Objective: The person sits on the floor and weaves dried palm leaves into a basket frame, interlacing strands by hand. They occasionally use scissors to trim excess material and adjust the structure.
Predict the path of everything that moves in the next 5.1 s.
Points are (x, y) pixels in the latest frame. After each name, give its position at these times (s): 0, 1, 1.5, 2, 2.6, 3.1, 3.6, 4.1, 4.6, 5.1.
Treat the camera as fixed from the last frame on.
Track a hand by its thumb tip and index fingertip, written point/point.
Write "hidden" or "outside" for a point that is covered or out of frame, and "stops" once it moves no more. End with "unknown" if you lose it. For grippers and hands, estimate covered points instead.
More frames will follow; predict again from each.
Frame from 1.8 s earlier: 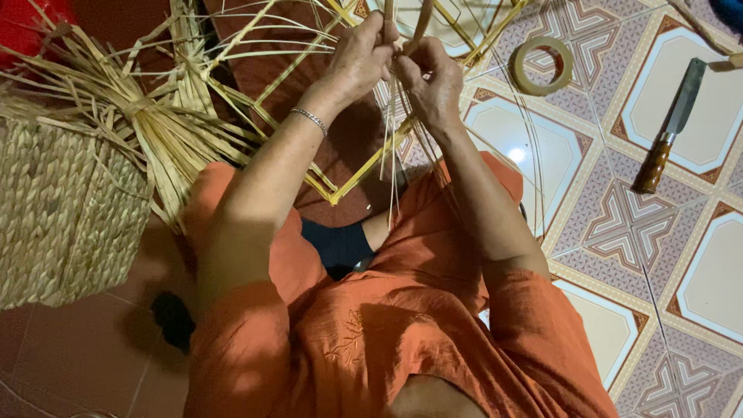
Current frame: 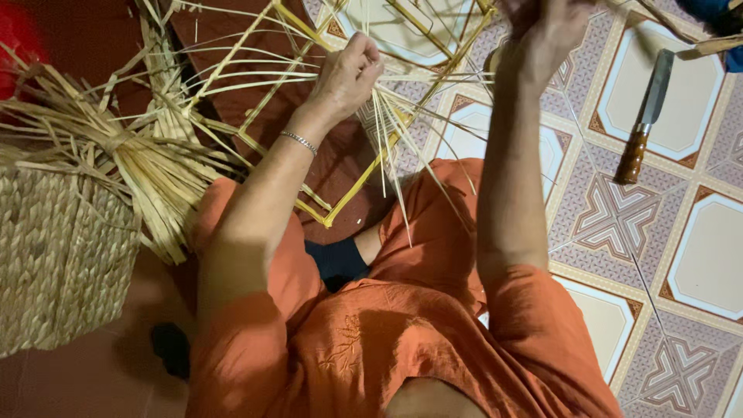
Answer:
long wide dried leaf strand: hidden (348, 39) (327, 27) (332, 27) (350, 32) (394, 85) (395, 84) (393, 68) (388, 55) (383, 43)
thin dried leaf strip: hidden hidden hidden hidden (399, 77) (667, 108) (623, 195) stops
left hand: (378, 65)/(374, 62) (365, 49)/(371, 49) (367, 62)/(368, 60) (364, 63)/(364, 64) (358, 59)/(362, 57) (357, 52)/(359, 59) (352, 47)/(354, 49) (360, 55)/(364, 59) (371, 73)/(377, 64) (359, 71)/(364, 43)
right hand: outside (459, 47)/(438, 48) (374, 56)/(374, 51) (378, 55)/(378, 54) (396, 47)/(396, 52) (737, 166)/(697, 166) (574, 134)/(580, 118) (415, 84)/(417, 84) unknown

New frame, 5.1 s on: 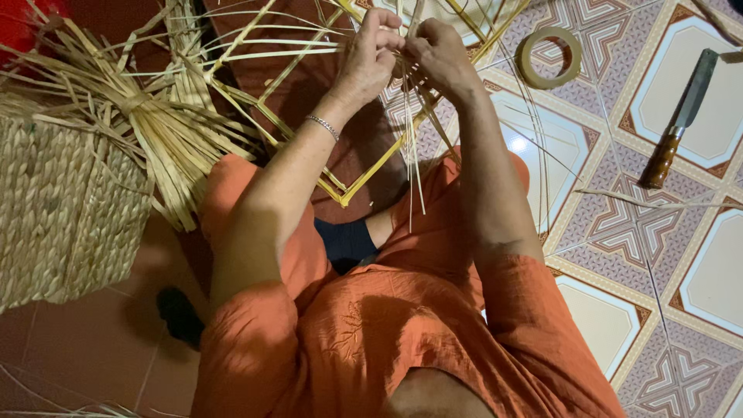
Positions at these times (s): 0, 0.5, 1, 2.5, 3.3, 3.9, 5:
long wide dried leaf strand: (414, 23) (415, 26) (411, 31) (376, 17) (365, 36) (399, 38) (406, 95)
left hand: (386, 51)/(395, 21) (390, 48)/(400, 24) (382, 84)/(368, 68) (398, 47)/(399, 38) (397, 58)/(399, 49) (395, 46)/(392, 38) (383, 76)/(382, 75)
right hand: (409, 39)/(411, 45) (399, 73)/(411, 45) (397, 69)/(411, 53) (405, 54)/(407, 44) (404, 61)/(406, 44) (410, 51)/(416, 36) (420, 22)/(424, 38)

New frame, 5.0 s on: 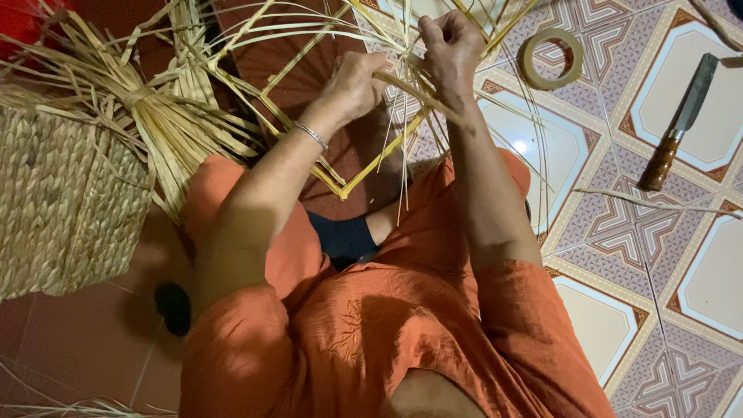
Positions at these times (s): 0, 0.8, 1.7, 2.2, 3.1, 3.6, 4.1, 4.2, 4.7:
black scissors: hidden hidden (529, 214) (540, 225) (443, 139) (443, 128) (565, 169) (576, 195) (540, 246)
yellow basket frame with spokes: (374, 72) (386, 102) stops
long wide dried leaf strand: (412, 93) (340, 46) (276, 80) (345, 100) (326, 118) (326, 122) (287, 129) (290, 114) (343, 135)
left hand: (389, 73)/(389, 72) (355, 46)/(352, 50) (268, 72)/(285, 82) (272, 89)/(288, 105) (289, 96)/(296, 117) (297, 100)/(302, 122) (235, 80)/(255, 96) (231, 80)/(256, 92) (316, 99)/(340, 109)
right hand: (427, 19)/(431, 36) (568, 45)/(568, 47) (522, 221)/(526, 214) (532, 237)/(548, 230) (459, 109)/(425, 145) (446, 93)/(427, 130) (558, 177)/(547, 169) (555, 197)/(575, 187) (551, 209)/(555, 204)

